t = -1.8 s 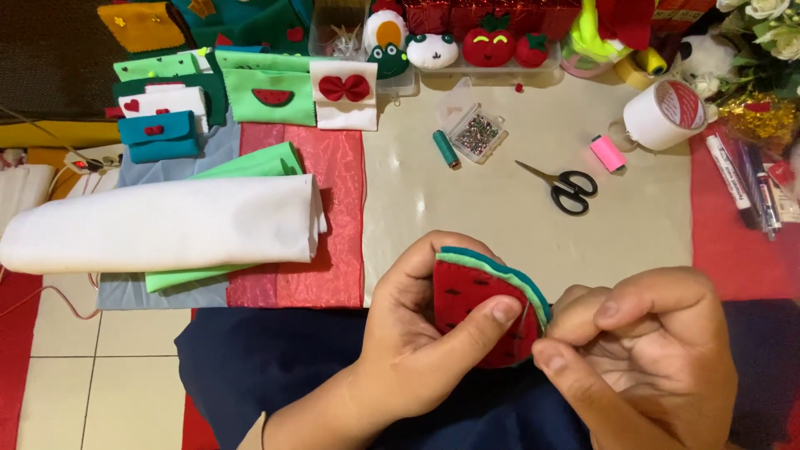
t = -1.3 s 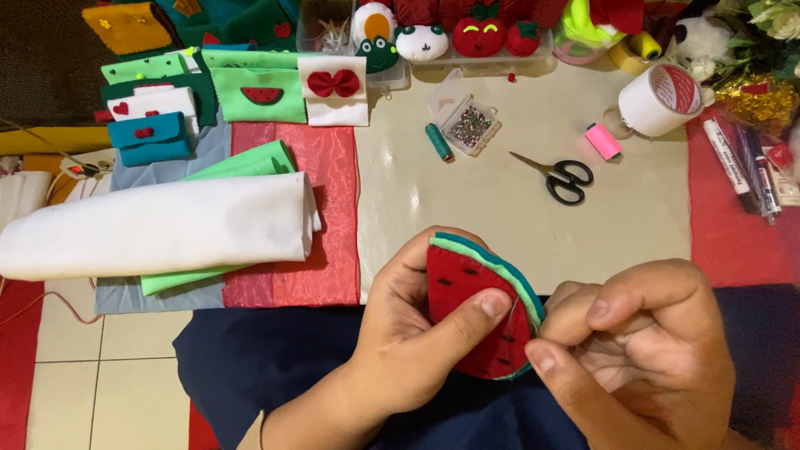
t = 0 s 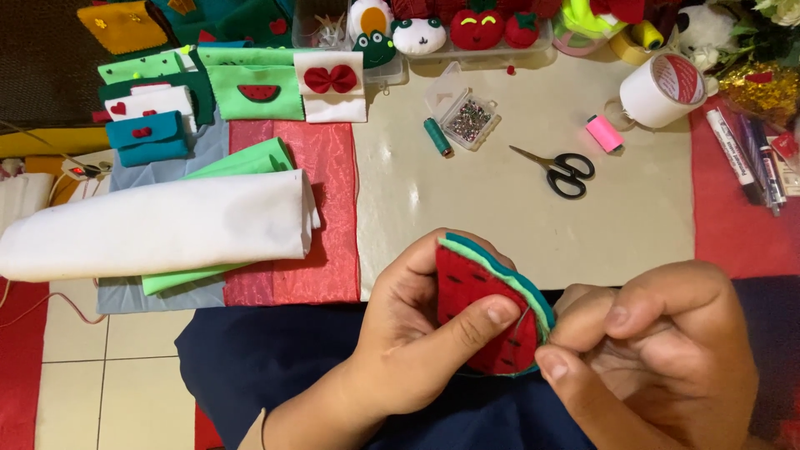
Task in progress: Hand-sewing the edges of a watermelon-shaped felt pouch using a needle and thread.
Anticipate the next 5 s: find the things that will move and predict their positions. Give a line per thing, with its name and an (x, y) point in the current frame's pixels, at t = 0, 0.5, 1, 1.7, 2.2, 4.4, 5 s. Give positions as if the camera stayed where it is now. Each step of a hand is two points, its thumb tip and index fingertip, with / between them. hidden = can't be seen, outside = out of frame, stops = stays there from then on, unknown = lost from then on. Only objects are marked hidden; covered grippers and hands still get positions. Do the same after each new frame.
watermelon-shaped felt pouch: (494, 306) (493, 311) (495, 312) (496, 314) (501, 312) (474, 281) (454, 277)
sewing needle with green thread: (545, 338) (550, 329) (552, 331) (553, 332) (530, 281) hidden hidden
left hand: (506, 305)/(499, 280) (518, 314)/(508, 293) (520, 318)/(512, 294) (519, 327)/(510, 294) (523, 326)/(508, 283) (475, 256)/(480, 231) (441, 245)/(451, 208)
right hand: (551, 350)/(625, 331) (560, 352)/(624, 322) (562, 353)/(624, 322) (565, 342)/(612, 296) (547, 340)/(605, 286) outside (555, 369)/(497, 267)

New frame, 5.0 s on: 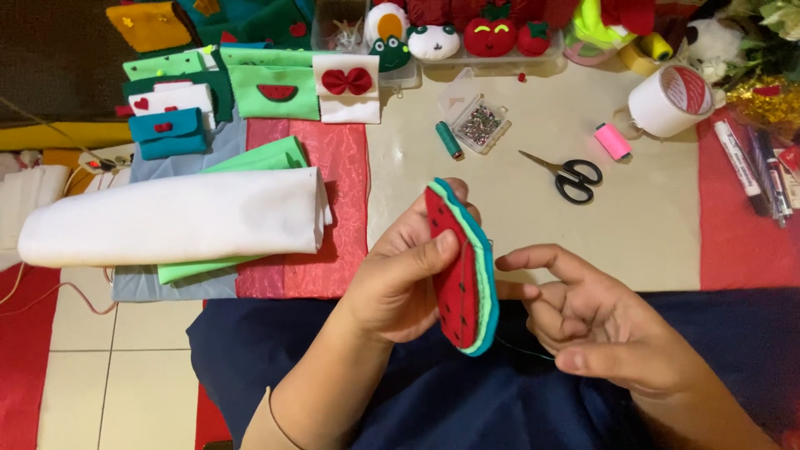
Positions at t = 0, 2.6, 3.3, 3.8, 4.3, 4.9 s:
watermelon-shaped felt pouch: (464, 269) (473, 282) (504, 315) (504, 315) (508, 324) (506, 327)
left hand: (452, 237)/(462, 203) (486, 272)/(482, 220) (521, 312)/(515, 283) (524, 314)/(517, 284) (527, 320)/(518, 294) (525, 323)/(516, 296)
right hand: (559, 359)/(504, 263) (751, 249)/(761, 212) (564, 289)/(553, 295) (566, 302)/(553, 297) (568, 317)/(563, 311) (566, 320)/(560, 310)

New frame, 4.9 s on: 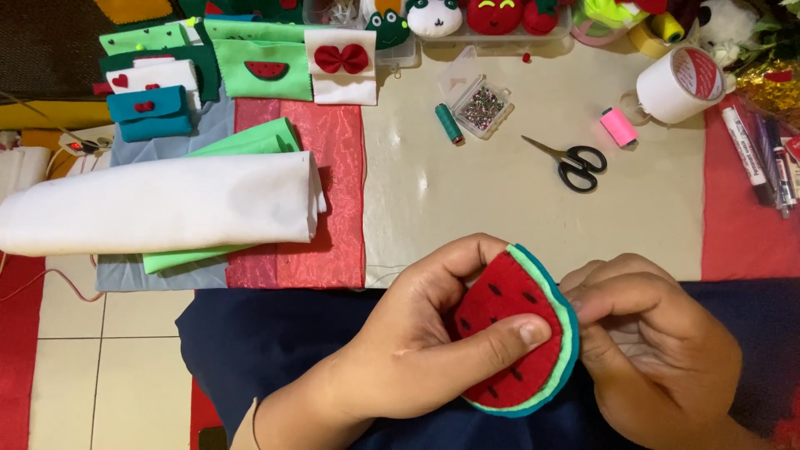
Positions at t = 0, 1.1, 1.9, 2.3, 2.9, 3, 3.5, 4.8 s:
watermelon-shaped felt pouch: (518, 331) (516, 326) (516, 340) (515, 348) (510, 328) (510, 328) (513, 326) (520, 354)
left hand: (539, 328)/(528, 297) (538, 324)/(525, 291) (558, 351)/(564, 323) (559, 374)/(562, 335) (546, 358)/(546, 311) (540, 360)/(544, 311) (533, 343)/(547, 306) (545, 355)/(538, 259)
right hand: (578, 322)/(572, 311) (576, 322)/(569, 313) (588, 323)/(581, 314) (582, 343)/(573, 334) (571, 324)/(569, 316) (568, 324)/(567, 315) (571, 312)/(565, 304) (579, 344)/(575, 333)

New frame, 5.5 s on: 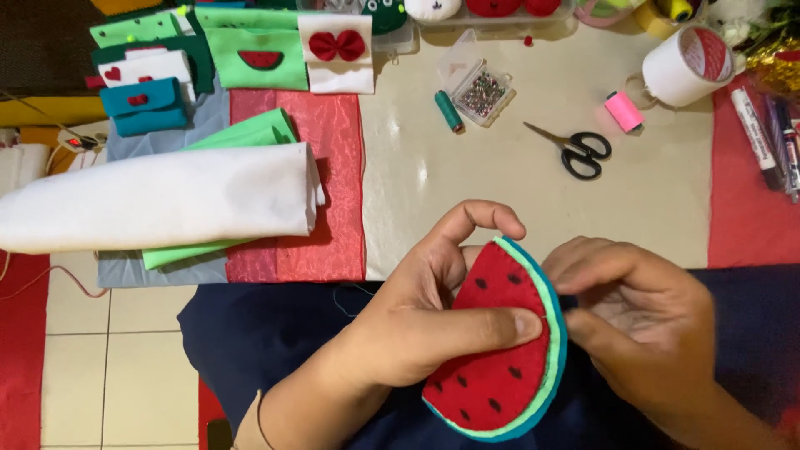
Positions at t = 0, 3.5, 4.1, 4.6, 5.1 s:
watermelon-shaped felt pouch: (502, 341) (434, 216) (496, 288) (498, 292) (507, 299)
left hand: (531, 325)/(519, 242) (434, 203)/(413, 186) (521, 288)/(506, 277) (523, 292)/(508, 278) (537, 307)/(531, 283)

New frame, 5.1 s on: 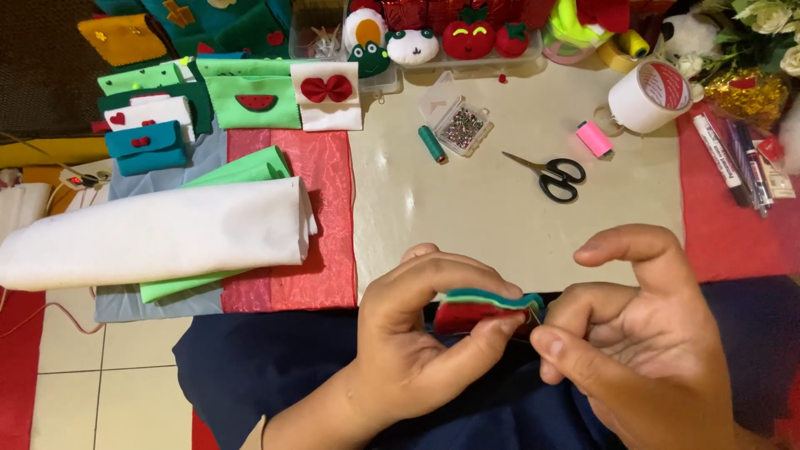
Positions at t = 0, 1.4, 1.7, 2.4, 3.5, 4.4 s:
watermelon-shaped felt pouch: (488, 311) (505, 327) (498, 325) (461, 318) (504, 279) (579, 260)
sewing needle with green thread: (536, 320) (534, 302) (552, 282) hidden hidden hidden
left hand: (515, 318)/(507, 296) (529, 341)/(527, 319) (520, 329)/(512, 305) (483, 288)/(471, 263) (489, 411)/(500, 427) (478, 325)/(468, 285)
right hand: (549, 334)/(579, 262) (573, 300)/(528, 297) (567, 254)/(547, 262) (763, 209)/(747, 248) (539, 295)/(550, 287) (594, 318)/(623, 321)

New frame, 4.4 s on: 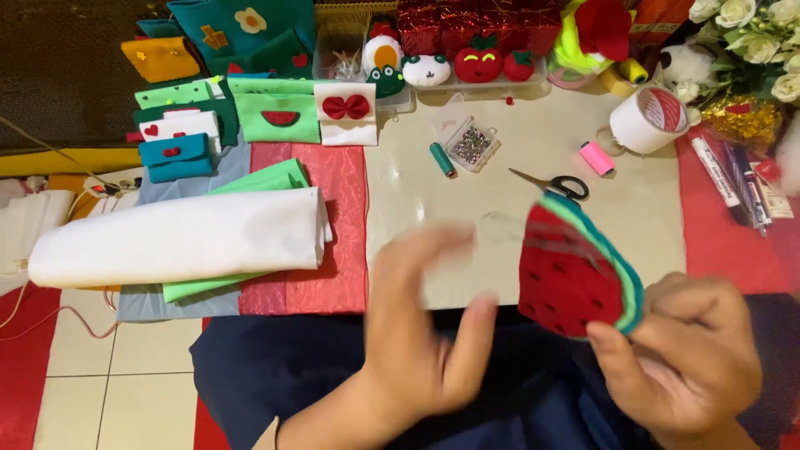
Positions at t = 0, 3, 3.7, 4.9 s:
watermelon-shaped felt pouch: (578, 267) (486, 311) (495, 285) (457, 316)
sewing needle with green thread: hidden hidden (629, 264) (547, 330)
left hand: (482, 320)/(474, 283) (470, 313)/(465, 290) (468, 282)/(487, 262) (479, 326)/(502, 339)
right hand: (592, 322)/(619, 325) (772, 247)/(742, 202) (619, 284)/(647, 205) (556, 329)/(555, 318)

